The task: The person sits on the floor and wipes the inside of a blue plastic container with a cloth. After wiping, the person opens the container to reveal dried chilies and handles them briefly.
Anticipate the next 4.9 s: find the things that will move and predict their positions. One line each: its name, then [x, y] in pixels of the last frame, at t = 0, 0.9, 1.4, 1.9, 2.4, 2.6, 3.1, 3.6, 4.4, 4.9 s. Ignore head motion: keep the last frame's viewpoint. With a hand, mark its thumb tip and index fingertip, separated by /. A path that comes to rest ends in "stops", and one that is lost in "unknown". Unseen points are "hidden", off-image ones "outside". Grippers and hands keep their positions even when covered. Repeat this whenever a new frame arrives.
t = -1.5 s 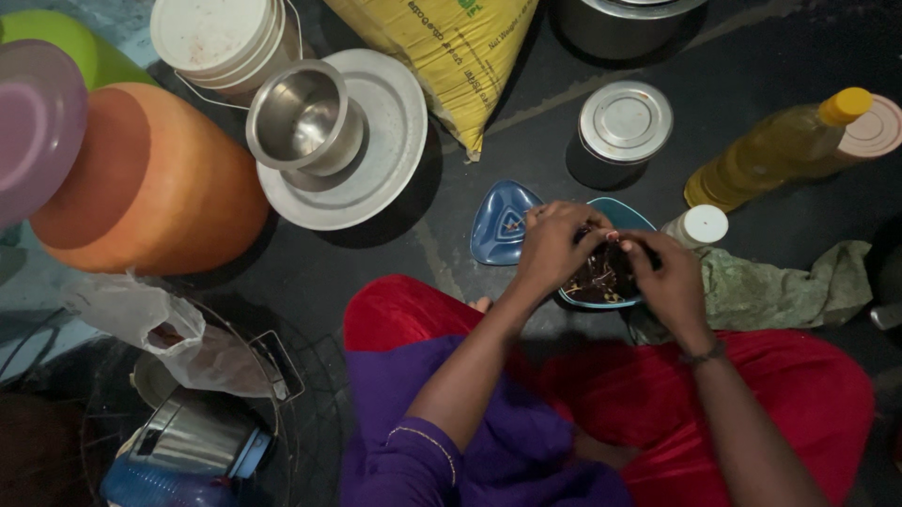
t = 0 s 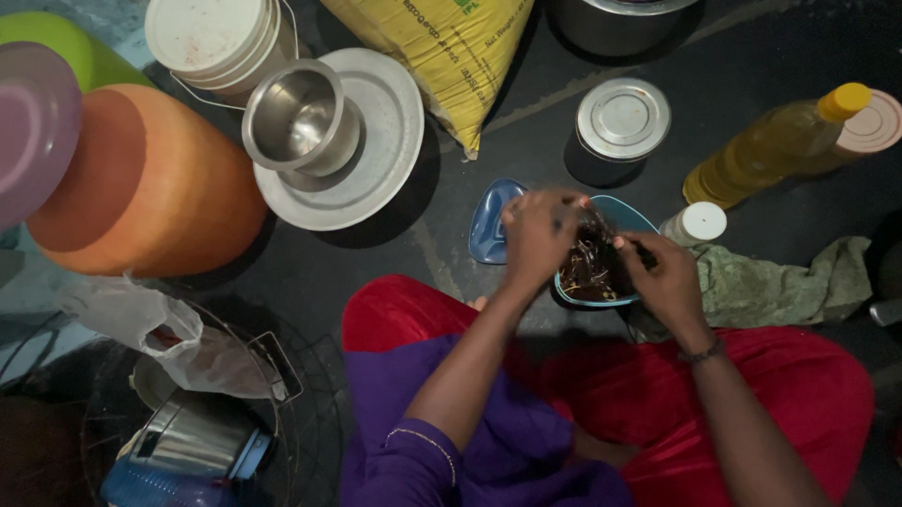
left hand: [580, 201]/[580, 197] [602, 239]/[602, 224] [599, 245]/[603, 217] [612, 246]/[609, 231] [612, 242]/[610, 236] [613, 248]/[610, 241] [603, 251]/[611, 244] [597, 243]/[606, 237] [582, 211]/[588, 209] [581, 215]/[581, 208]
right hand: [616, 246]/[617, 238] [608, 290]/[626, 272] [617, 294]/[635, 288] [624, 278]/[634, 263] [636, 251]/[637, 242] [647, 241]/[643, 229] [629, 251]/[632, 239] [623, 257]/[627, 242] stops

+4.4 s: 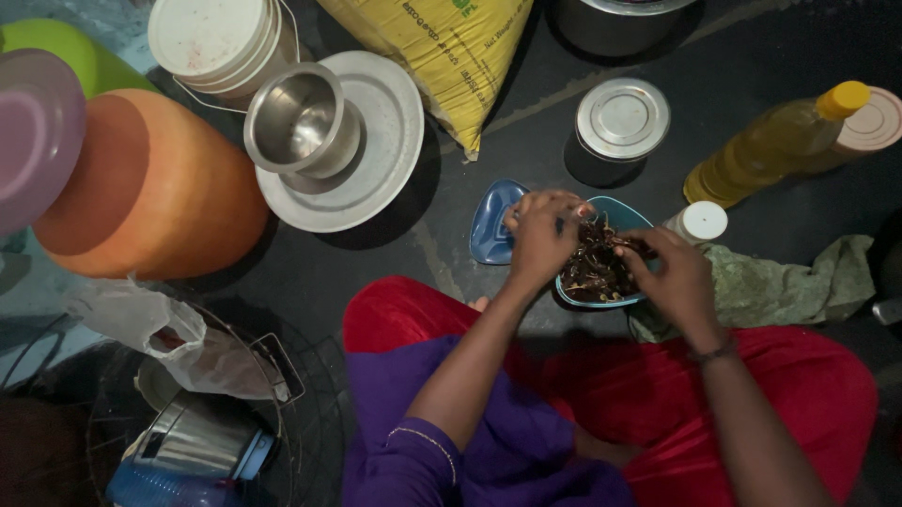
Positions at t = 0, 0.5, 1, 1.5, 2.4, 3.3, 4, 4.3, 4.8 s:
left hand: [581, 211]/[588, 209] [580, 215]/[580, 208] [589, 222]/[590, 211] [590, 226]/[593, 219] [589, 232]/[592, 213] [588, 230]/[598, 215] [604, 230]/[603, 219] [615, 243]/[616, 237] [610, 234]/[599, 232]
right hand: [617, 255]/[624, 240] [618, 257]/[623, 237] [601, 279]/[618, 279] [592, 287]/[616, 300] [592, 282]/[612, 299] [590, 301]/[604, 302] [628, 249]/[630, 240] [641, 240]/[643, 235] [618, 245]/[619, 235]

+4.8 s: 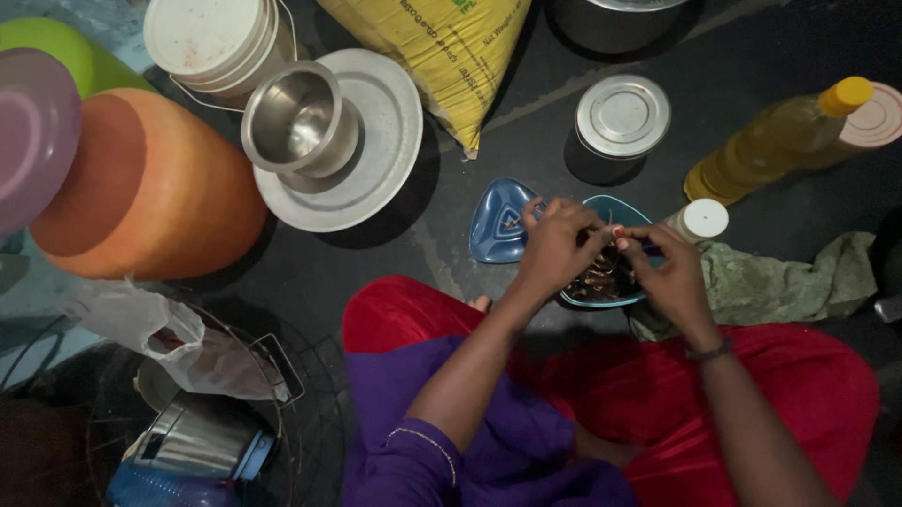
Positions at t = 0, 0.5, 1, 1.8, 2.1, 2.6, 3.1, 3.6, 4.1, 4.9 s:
dried red chilies: [607, 252] [606, 254] [605, 254] [604, 255] [598, 261] [592, 256] [594, 257] stops
left hand: [612, 233]/[601, 231] [616, 235]/[602, 235] [604, 238]/[605, 236] [605, 244]/[605, 238] [599, 225]/[597, 220] [533, 190]/[530, 187] [549, 198]/[540, 185] [553, 203]/[546, 190] [558, 204]/[552, 192] [561, 206]/[555, 192]
right hand: [619, 244]/[621, 234] [619, 246]/[617, 232] [625, 249]/[620, 239] [625, 258]/[619, 248] [621, 249]/[617, 241] [588, 275]/[587, 249] [588, 293]/[594, 261] [585, 298]/[582, 264] [591, 297]/[590, 269] [593, 310]/[589, 285]

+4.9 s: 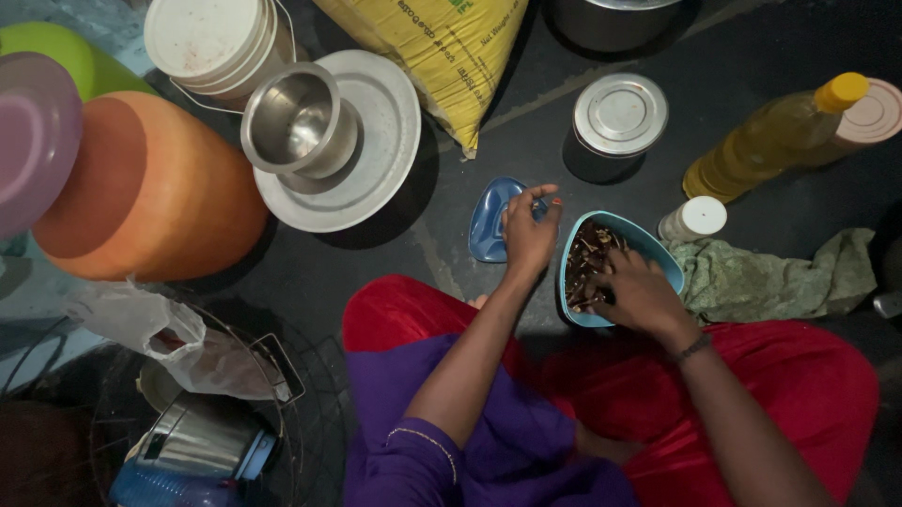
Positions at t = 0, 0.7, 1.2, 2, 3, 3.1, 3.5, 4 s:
left hand: [559, 206]/[553, 192] [561, 208]/[556, 195] [610, 226]/[606, 207] [607, 230]/[604, 219] [593, 241]/[600, 235] [592, 245]/[599, 236] [594, 249]/[601, 239] [600, 245]/[603, 241]
right hand: [592, 309]/[589, 284] [604, 311]/[597, 293] [614, 244]/[612, 235] [625, 238]/[618, 230] [613, 250]/[616, 240] [611, 253]/[614, 244] stops

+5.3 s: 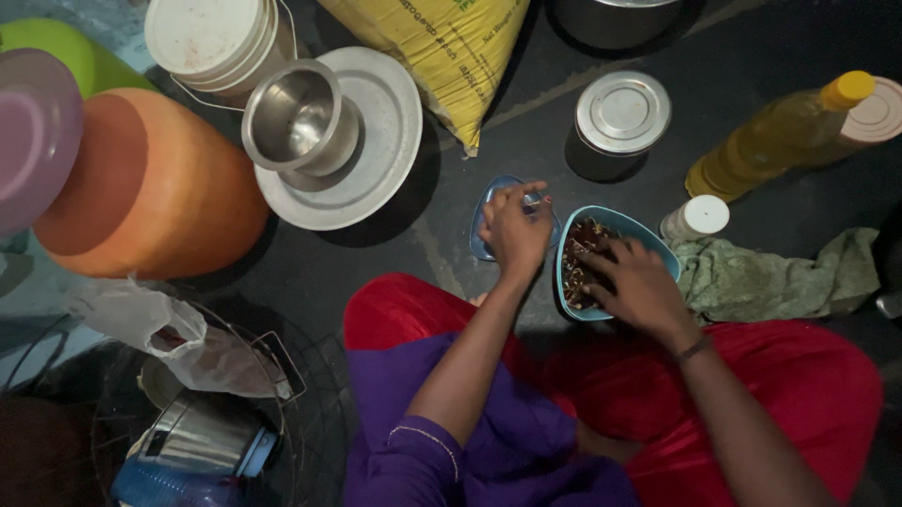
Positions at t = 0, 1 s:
dried red chilies: [588, 261] [605, 254]
left hand: [549, 203]/[542, 187] [613, 228]/[611, 214]
right hand: [586, 289]/[579, 250] [626, 234]/[625, 223]

